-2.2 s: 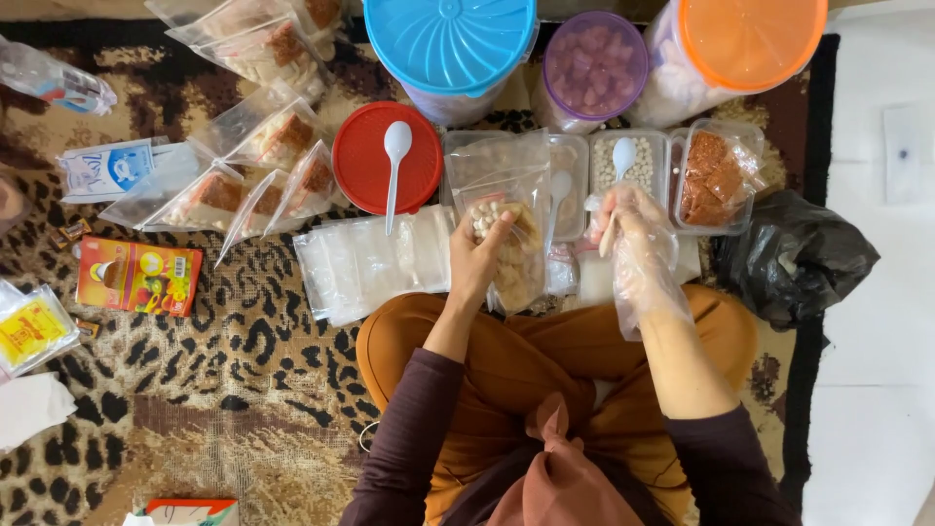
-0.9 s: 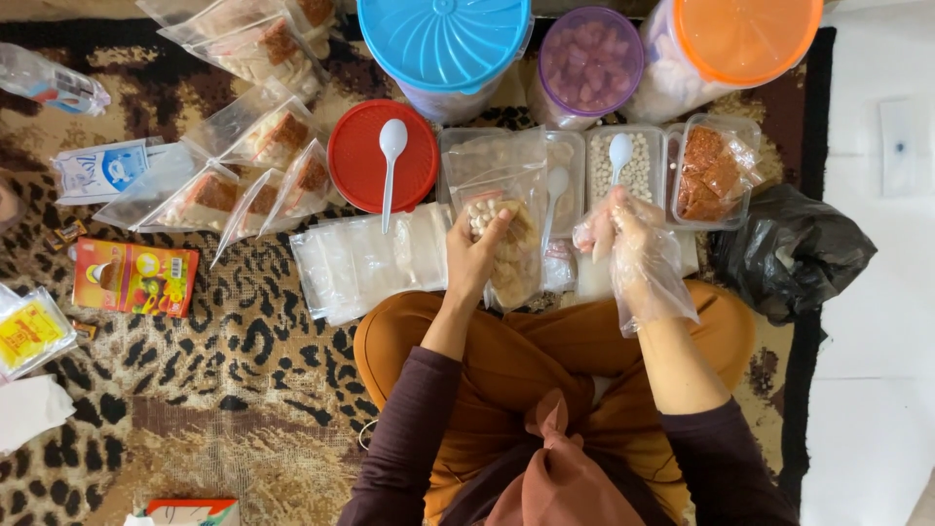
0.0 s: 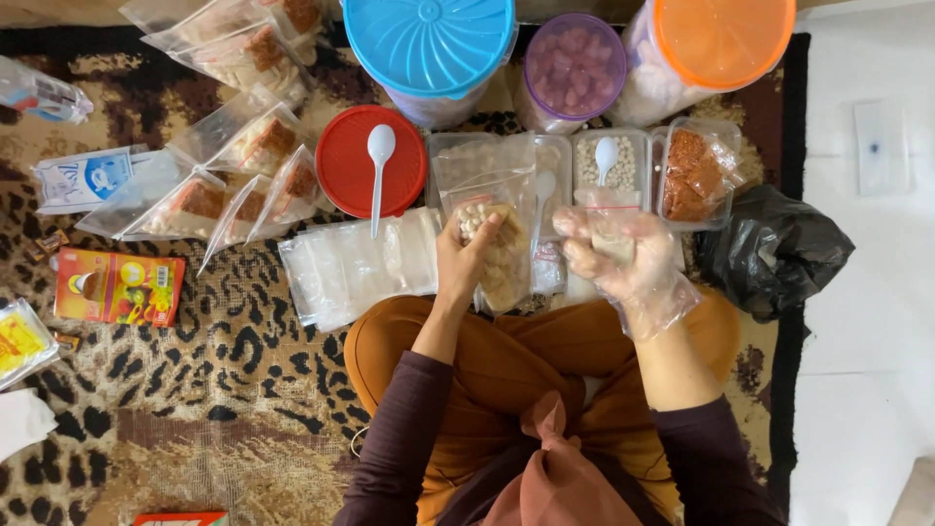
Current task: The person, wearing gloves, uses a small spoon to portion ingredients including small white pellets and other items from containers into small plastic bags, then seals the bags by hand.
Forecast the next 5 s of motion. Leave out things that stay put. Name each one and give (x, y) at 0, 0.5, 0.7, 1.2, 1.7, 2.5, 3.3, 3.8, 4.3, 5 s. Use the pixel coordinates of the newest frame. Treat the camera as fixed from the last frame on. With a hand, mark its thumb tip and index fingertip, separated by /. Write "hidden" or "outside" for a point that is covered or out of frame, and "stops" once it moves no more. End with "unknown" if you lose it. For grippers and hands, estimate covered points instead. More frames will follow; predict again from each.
large clear zip pouch of snacks: (489, 231) (487, 229) (498, 243) (516, 247) (514, 248) (518, 256) (520, 260) (517, 257) stops
small sachet of pale powder: (612, 238) (578, 220) (588, 176) (540, 138) (528, 167) (546, 234) (531, 259) (527, 250) (520, 260) hidden
left hand: (507, 215)/(494, 217) (508, 214)/(494, 221) (522, 218)/(508, 223) (520, 241)/(525, 224) (534, 239)/(521, 239) (543, 254)/(532, 239) (501, 221)/(523, 226) (499, 211)/(526, 213) (495, 218)/(515, 216) (501, 219)/(512, 208)
right hand: (621, 236)/(579, 207) (606, 209)/(589, 217) (624, 156)/(634, 163) (558, 115)/(555, 103) (546, 159)/(540, 157) (554, 206)/(543, 215) (533, 239)/(525, 236) (538, 217)/(530, 206) (521, 243)/(518, 234) (515, 230)/(519, 219)

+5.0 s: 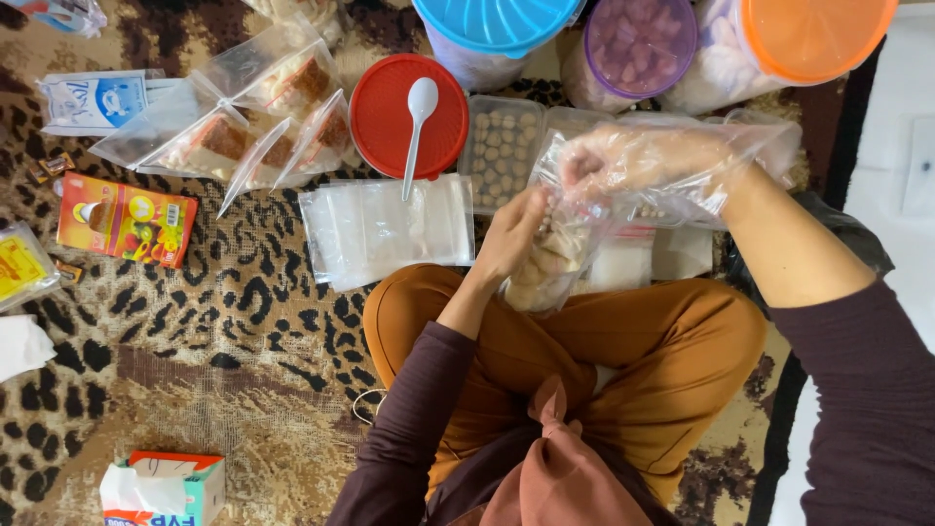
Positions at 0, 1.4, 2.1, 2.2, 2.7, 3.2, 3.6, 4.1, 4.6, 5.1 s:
large clear zip pouch of snacks: (555, 231) (560, 230) (556, 223) (557, 223) (506, 172) (511, 174) (516, 171) stops
small sachet of orange-red chili powder: hidden hidden hidden hidden hidden hidden (754, 171) (756, 166) (787, 174) (764, 151)
left hand: (547, 194)/(556, 184) (584, 235)/(565, 181) (582, 240)/(559, 184) (583, 241)/(557, 183) (531, 189)/(496, 171) (543, 186)/(504, 161) (546, 194)/(508, 163) (543, 193)/(505, 158) (543, 194)/(506, 160) (550, 191)/(514, 160)
right hand: (566, 208)/(569, 196) (584, 195)/(568, 200) (550, 169)/(548, 166) (546, 159)/(544, 156) (683, 83)/(676, 77) (779, 202)/(785, 194) (736, 181)/(772, 180) (736, 187)/(771, 168) (801, 182)/(810, 181) (762, 182)/(760, 167)

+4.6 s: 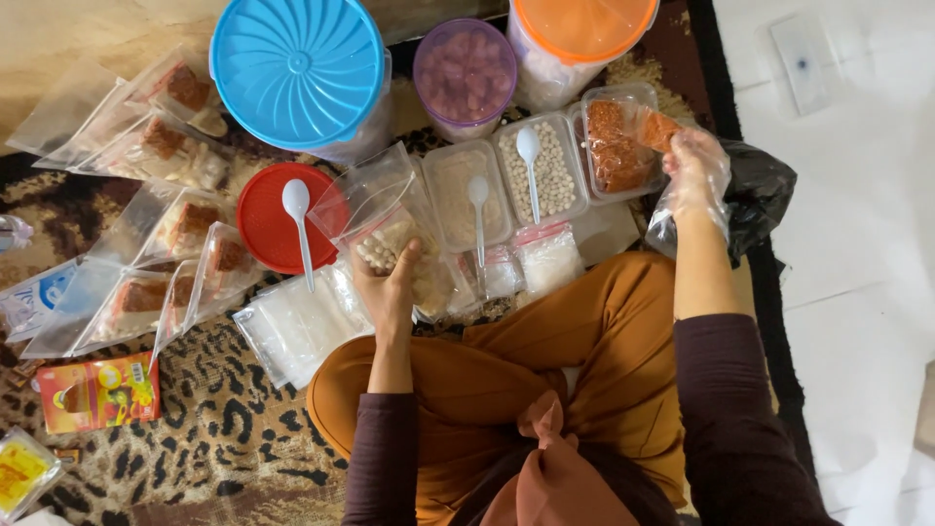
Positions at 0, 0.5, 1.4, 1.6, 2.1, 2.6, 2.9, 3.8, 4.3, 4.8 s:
large clear zip pouch of snacks: (386, 235) (385, 235) (387, 235) (387, 235) (389, 237) (391, 240) (392, 242) (418, 263) (439, 278) (436, 285)
small sachet of orange-red chili powder: (657, 131) (615, 125) (615, 142) (628, 143) (577, 169) (558, 195) (557, 204) (565, 210) (513, 192) (465, 239)
left hand: (419, 246)/(376, 229) (421, 242)/(381, 227) (423, 240)/(386, 229) (425, 241)/(388, 230) (425, 243)/(390, 234) (423, 244)/(386, 234) (425, 244)/(388, 233) (445, 269)/(415, 244) (465, 299)/(448, 267) (466, 305)/(450, 268)
right hand: (672, 134)/(681, 130) (630, 151)/(617, 141) (616, 161)/(618, 143) (626, 140)/(631, 124) (576, 180)/(580, 147) (562, 191)/(571, 174) (561, 203)/(564, 175) (563, 232)/(579, 206) (500, 190)/(506, 164) (463, 226)/(457, 214)

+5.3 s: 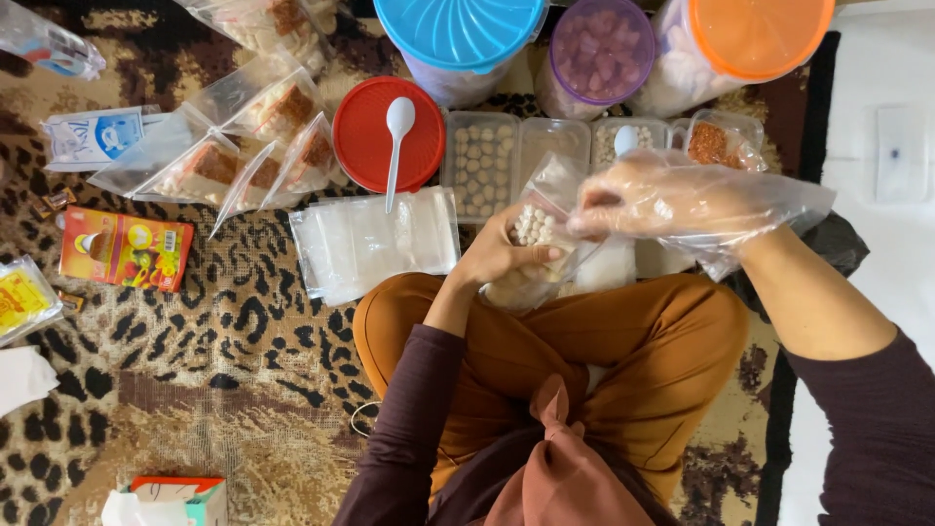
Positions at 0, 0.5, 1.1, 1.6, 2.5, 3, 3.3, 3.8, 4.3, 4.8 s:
large clear zip pouch of snacks: (538, 238) (535, 234) (543, 243) (543, 254) (538, 246) (541, 249) (544, 241) (564, 229) (564, 235) (560, 240)
small sachet of orange-red chili powder: (584, 216) (568, 207) (569, 246) (556, 269) (555, 259) (559, 267) (572, 252) (588, 245) (586, 253) (582, 260)
left hand: (565, 259)/(561, 218) (557, 248)/(553, 204) (544, 215)/(568, 201) (538, 222)/(553, 226) (534, 200)/(548, 219) (533, 213)/(543, 233) (559, 234)/(546, 194) (576, 267)/(558, 176) (577, 272)/(566, 194) (537, 213)/(552, 227)
right hand: (571, 226)/(585, 217) (570, 200)/(571, 195) (572, 239)/(570, 243) (571, 268)/(571, 258) (569, 263)/(545, 239) (570, 268)/(549, 244) (571, 241)/(548, 223) (595, 220)/(569, 194) (595, 239)/(573, 217) (591, 232)/(583, 228)

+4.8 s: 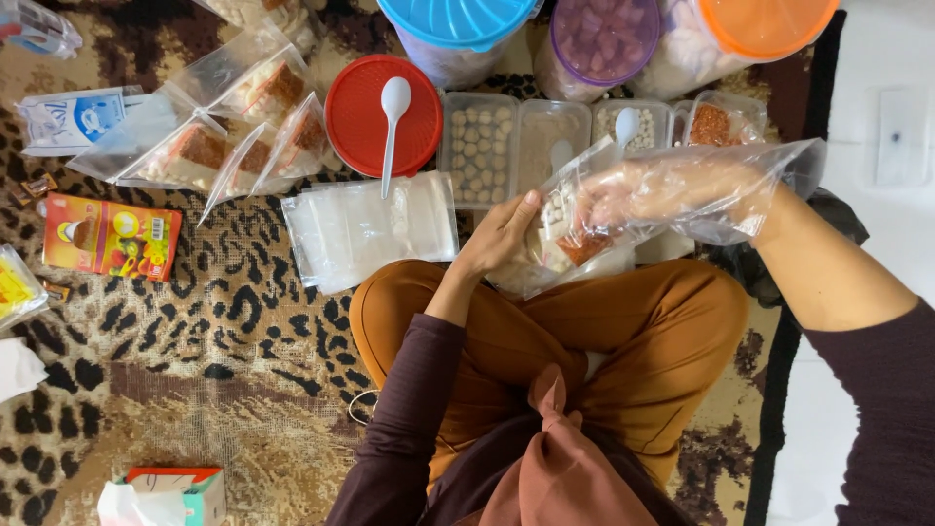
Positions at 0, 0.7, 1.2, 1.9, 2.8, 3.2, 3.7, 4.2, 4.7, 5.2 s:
large clear zip pouch of snacks: (560, 225) (555, 217) (553, 225) (552, 225) (538, 232) (544, 230) (570, 295) (576, 349) (602, 410) (649, 402)
small sachet of pale powder: (554, 256) (548, 242) (552, 256) hidden (536, 262) (541, 259) (575, 324) (577, 383) (603, 444) hidden
small sachet of orange-red chili powder: (583, 245) (580, 226) (585, 230) (580, 228) (559, 233) (561, 230) (586, 289) (592, 348) (622, 408) hidden
left hand: (536, 197)/(550, 212) (547, 208)/(540, 197) (575, 237)/(556, 210) (568, 233)/(561, 206) (556, 218)/(540, 222) (557, 214)/(539, 223) (546, 237)/(554, 275) (519, 300)/(567, 296) (567, 364)/(597, 391) (603, 390)/(596, 368)
right hand: (593, 217)/(584, 213) (581, 199)/(557, 193) (568, 205)/(547, 188) (574, 192)/(578, 193) (554, 184)/(554, 182) (581, 188)/(614, 183) (607, 248)/(611, 239) (625, 286)/(632, 279) (653, 352)/(658, 342) (687, 380)/(680, 382)

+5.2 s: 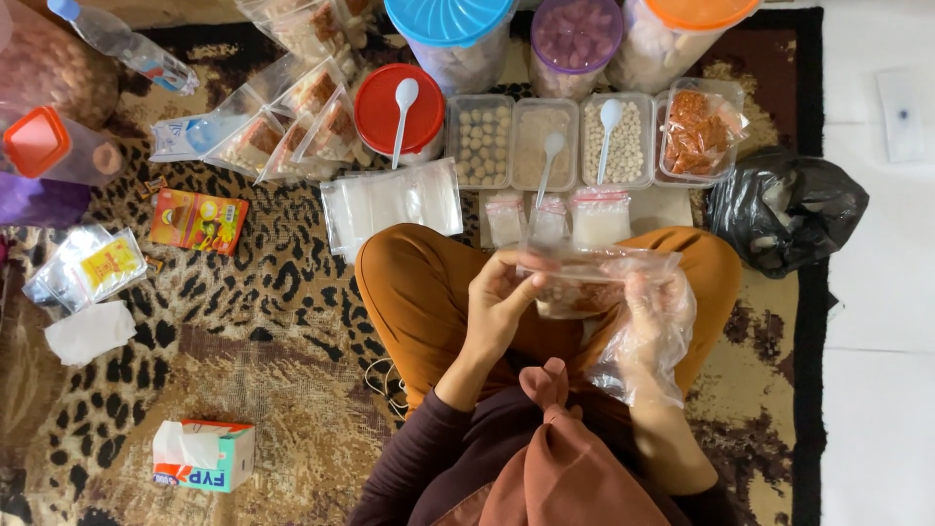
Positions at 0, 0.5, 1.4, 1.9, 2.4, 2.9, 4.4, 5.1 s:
large clear zip pouch of snacks: (587, 282) (585, 287) (585, 283) (582, 284) (583, 288) (583, 289) (562, 291) (548, 298)
left hand: (546, 272)/(542, 255) (555, 290)/(551, 282) (538, 282)/(536, 276) (537, 287)/(534, 285) (555, 298)/(551, 290) (543, 291)/(543, 287) (555, 276)/(550, 276) (513, 304)/(507, 321)
right hand: (614, 252)/(618, 267) (617, 281)/(611, 278) (614, 274)/(627, 273) (612, 280)/(621, 278) (621, 291)/(612, 287) (621, 290)/(622, 289) (570, 279)/(571, 261) (586, 311)/(583, 311)

